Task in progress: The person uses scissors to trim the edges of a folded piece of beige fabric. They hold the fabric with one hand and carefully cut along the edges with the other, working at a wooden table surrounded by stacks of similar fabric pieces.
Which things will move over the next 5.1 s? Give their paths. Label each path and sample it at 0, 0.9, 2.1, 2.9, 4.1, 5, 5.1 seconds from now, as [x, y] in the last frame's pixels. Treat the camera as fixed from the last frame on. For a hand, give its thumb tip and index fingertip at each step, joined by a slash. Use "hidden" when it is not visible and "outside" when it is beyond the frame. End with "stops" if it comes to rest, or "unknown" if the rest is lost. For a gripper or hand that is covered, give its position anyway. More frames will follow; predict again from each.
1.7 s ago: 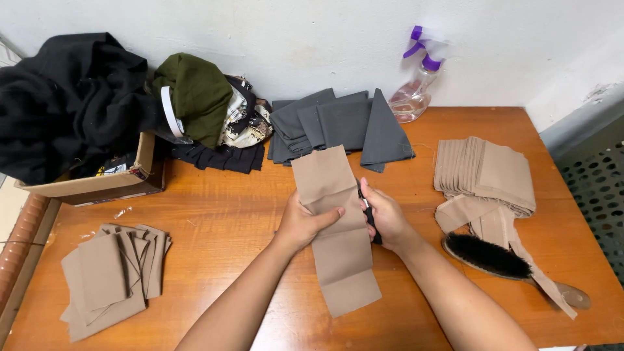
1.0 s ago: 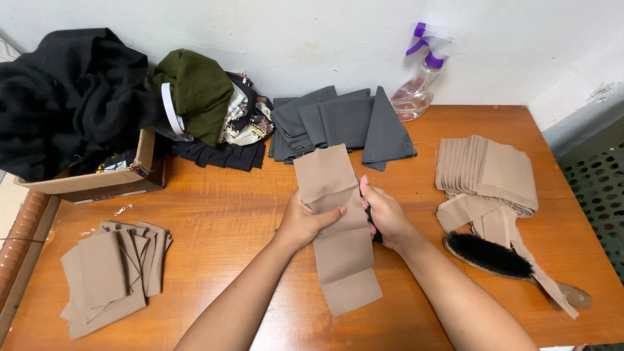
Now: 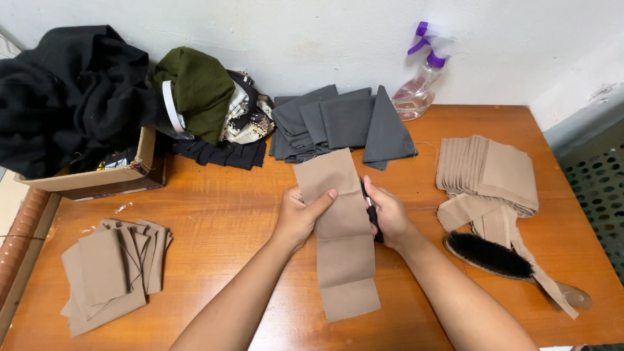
beige fabric strip: [342, 232] [343, 234] [343, 236] [346, 235] [343, 245] stops
black thread snips scissors: [371, 212] [372, 212] [371, 215] [372, 208] [348, 190] [348, 200] [352, 199]
left hand: [341, 189]/[337, 188] [344, 195]/[340, 190] [339, 201]/[336, 198] [346, 196]/[341, 191] [328, 194]/[318, 187] [327, 187]/[328, 177] [322, 183]/[323, 176]
right hand: [366, 175]/[369, 208] [364, 171]/[358, 203] [363, 174]/[362, 207] [368, 170]/[357, 200] [337, 198]/[336, 197] [348, 181]/[333, 198] [349, 183]/[336, 196]

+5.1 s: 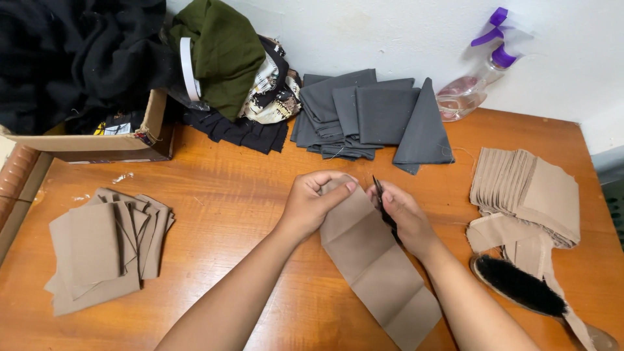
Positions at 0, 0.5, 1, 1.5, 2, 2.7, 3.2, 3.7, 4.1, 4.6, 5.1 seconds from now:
beige fabric strip: [375, 260] [364, 231] [349, 190] [355, 179] [350, 178] [331, 175] [337, 178] [347, 178] [338, 174] [333, 166] [330, 161]
black thread snips scissors: [384, 208] [388, 202] [420, 194] [425, 182] [405, 200] [387, 217] [394, 215] [404, 215] [395, 212] [382, 209] [381, 210]
left hand: [355, 185]/[357, 177] [323, 158]/[331, 154] [277, 138]/[287, 137] [240, 152]/[301, 135] [295, 175]/[314, 182] [323, 151]/[345, 145] [328, 174]/[355, 147] [316, 166]/[353, 168] [353, 192]/[349, 167] [348, 182]/[333, 155] [359, 182]/[352, 185]
right hand: [385, 190]/[365, 201] [366, 218]/[371, 209] [403, 209]/[401, 192] [408, 186]/[413, 177] [387, 194]/[386, 183] [365, 215]/[372, 214] [374, 208]/[377, 208] [387, 211]/[396, 212] [374, 207]/[376, 195] [398, 185]/[363, 202] [388, 186]/[360, 201]

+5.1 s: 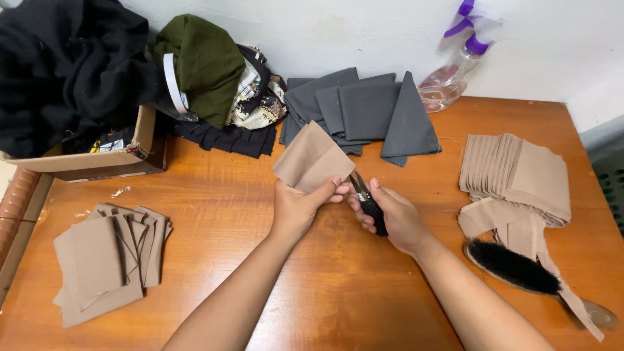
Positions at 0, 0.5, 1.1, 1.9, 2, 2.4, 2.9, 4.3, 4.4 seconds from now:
beige fabric strip: [314, 159] [319, 164] [318, 163] [321, 164] [321, 164] [320, 165] [321, 165] [326, 168] [326, 168]
black thread snips scissors: [368, 203] [375, 209] [375, 211] [380, 210] stops
left hand: [343, 177]/[338, 181] [342, 194]/[337, 184] [345, 192]/[338, 179] [345, 199]/[340, 185] [344, 200]/[340, 186] [344, 201]/[340, 189] [344, 201]/[341, 188] [350, 195]/[346, 193] [350, 195]/[346, 193]
right hand: [373, 178]/[348, 196] [372, 179]/[359, 202] [371, 178]/[364, 206] [376, 177]/[371, 204] stops

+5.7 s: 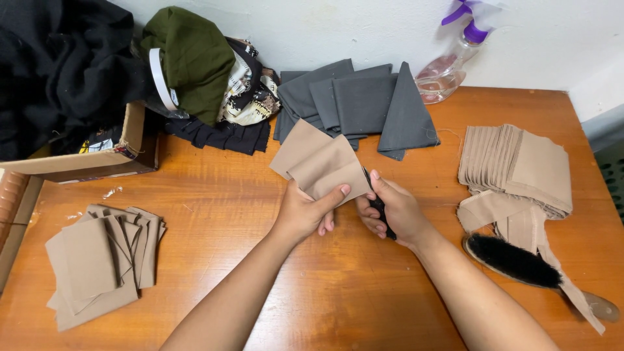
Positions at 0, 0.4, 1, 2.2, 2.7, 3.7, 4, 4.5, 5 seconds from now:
left hand: [346, 190]/[341, 193] [349, 195]/[344, 193] [347, 197]/[345, 194] [347, 199]/[347, 193] [344, 200]/[343, 191] [353, 210]/[352, 192] stops
right hand: [373, 167]/[373, 196] [374, 170]/[369, 202] [375, 171]/[363, 205] [374, 170]/[364, 205] [377, 169]/[367, 200] [377, 172]/[357, 202] stops

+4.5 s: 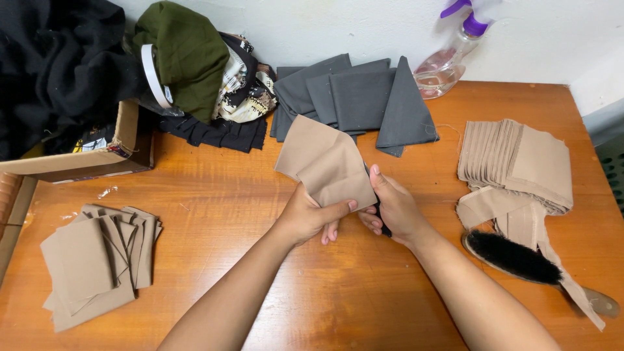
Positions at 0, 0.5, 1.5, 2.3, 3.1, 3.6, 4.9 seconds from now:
left hand: [350, 209]/[350, 190] [349, 212]/[349, 190] [351, 217]/[354, 199] [351, 218]/[354, 193] [351, 223]/[357, 195] [353, 224]/[359, 201] [354, 225]/[361, 206]

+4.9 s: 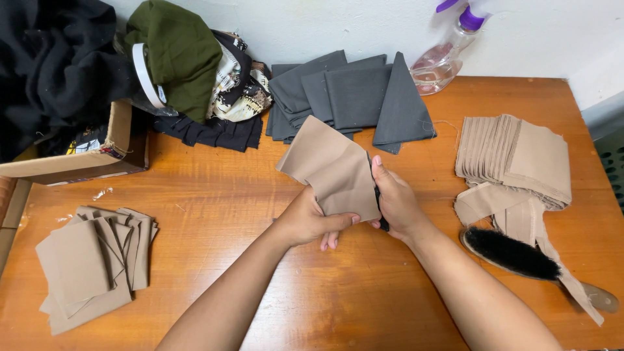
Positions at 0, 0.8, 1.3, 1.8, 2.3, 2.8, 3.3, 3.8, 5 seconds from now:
beige fabric strip: [331, 169] [333, 168] [331, 149] [329, 150] [323, 147] [326, 143] stops
black thread snips scissors: [377, 195] [378, 191] [380, 183] [383, 178] [378, 182] [379, 161] [373, 169] stops
left hand: [351, 224]/[357, 205] [349, 222]/[355, 196] [332, 154]/[324, 141] [327, 139]/[348, 127] [340, 150]/[323, 120] [349, 154]/[333, 118] stops
right hand: [376, 157]/[357, 189] [373, 165]/[364, 182] [357, 181]/[358, 174] [361, 173]/[372, 173] [377, 153]/[365, 168] [388, 131]/[367, 151] [372, 145]/[346, 148] stops

